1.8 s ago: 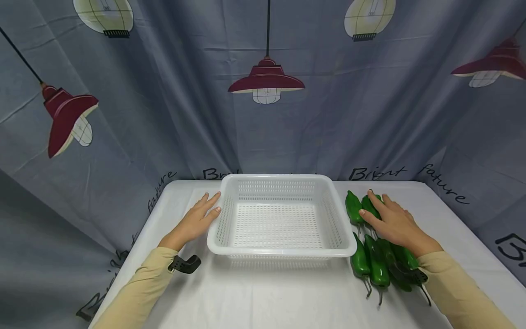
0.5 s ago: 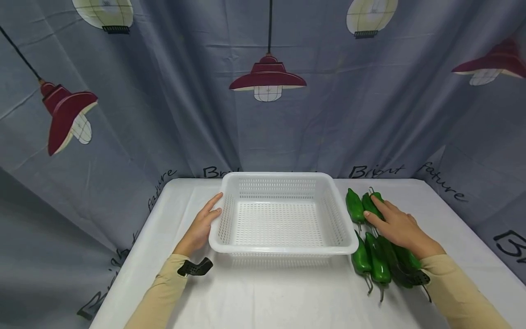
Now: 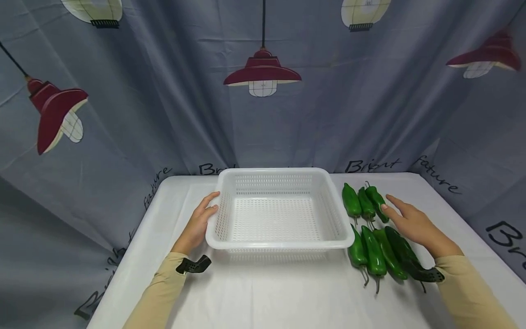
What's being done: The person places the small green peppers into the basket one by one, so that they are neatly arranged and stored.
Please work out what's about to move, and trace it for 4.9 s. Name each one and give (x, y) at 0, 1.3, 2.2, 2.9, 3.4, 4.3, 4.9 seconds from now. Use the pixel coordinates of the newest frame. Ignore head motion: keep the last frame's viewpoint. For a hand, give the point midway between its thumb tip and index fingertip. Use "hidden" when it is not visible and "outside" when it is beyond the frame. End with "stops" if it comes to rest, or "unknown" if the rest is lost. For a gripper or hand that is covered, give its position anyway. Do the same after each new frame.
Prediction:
green pepper: (400, 247) (401, 249) (402, 250) (404, 237) (388, 217) (349, 195) (314, 190)
right hand: (392, 202) (407, 235) (401, 239) (402, 226) (393, 207) (353, 183) (318, 179)

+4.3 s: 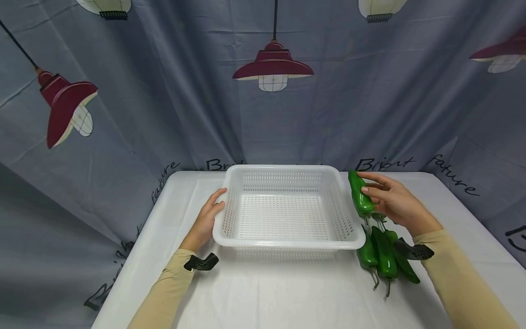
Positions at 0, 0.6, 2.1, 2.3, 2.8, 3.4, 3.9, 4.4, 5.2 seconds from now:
green pepper: (361, 195) (324, 189) (258, 197) (255, 200) (253, 206) (248, 214) stops
right hand: (366, 182) (328, 177) (258, 189) (254, 193) (252, 199) (249, 206) (250, 209) (253, 203) (313, 189)

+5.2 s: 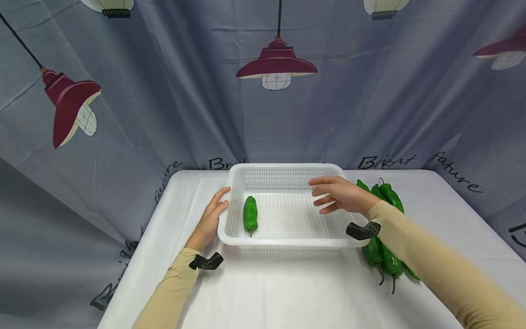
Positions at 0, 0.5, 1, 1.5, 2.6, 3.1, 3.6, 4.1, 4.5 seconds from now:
right hand: (316, 187) (378, 184) (407, 198) (424, 215) (412, 234) (410, 239) (402, 242) stops

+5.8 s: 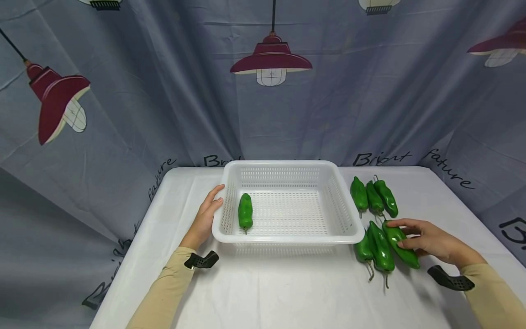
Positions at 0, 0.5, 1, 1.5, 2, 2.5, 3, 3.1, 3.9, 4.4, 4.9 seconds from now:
green pepper: (400, 244) (400, 234) (389, 213) (374, 201) (342, 192) (312, 190) (291, 195) (288, 195) (266, 206) (263, 206) (259, 211)
right hand: (399, 235) (397, 223) (395, 203) (378, 190) (344, 181) (316, 180) (294, 185) (292, 185) (268, 199) (265, 200) (261, 204)

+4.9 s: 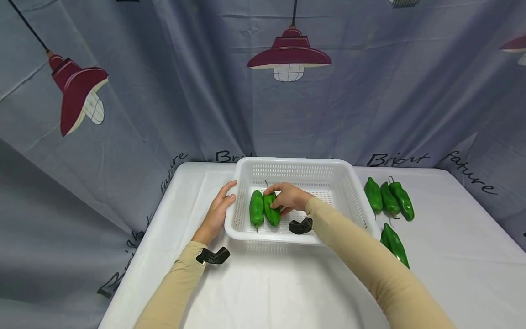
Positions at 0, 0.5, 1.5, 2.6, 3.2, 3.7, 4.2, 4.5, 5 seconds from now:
right hand: (273, 202) (269, 204) (271, 206) (321, 177) (377, 173) (406, 200) (409, 219) (407, 226) (406, 235)

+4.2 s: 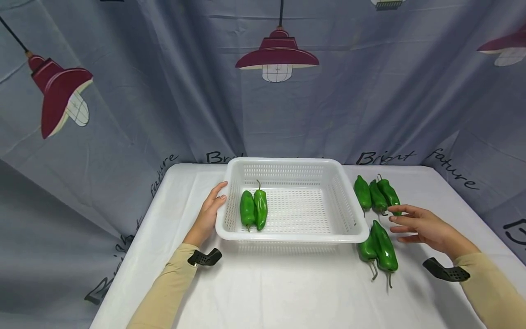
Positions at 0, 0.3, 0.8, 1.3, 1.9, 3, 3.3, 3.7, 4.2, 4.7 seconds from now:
green pepper: (384, 247) (384, 247) (384, 247) (384, 247) (384, 248) (387, 241) (388, 232) (389, 218) (384, 202) (369, 190)
right hand: (396, 215) (395, 222) (394, 231) (390, 236) (384, 238) (391, 232) (391, 225) (390, 211) (386, 194) (371, 179)

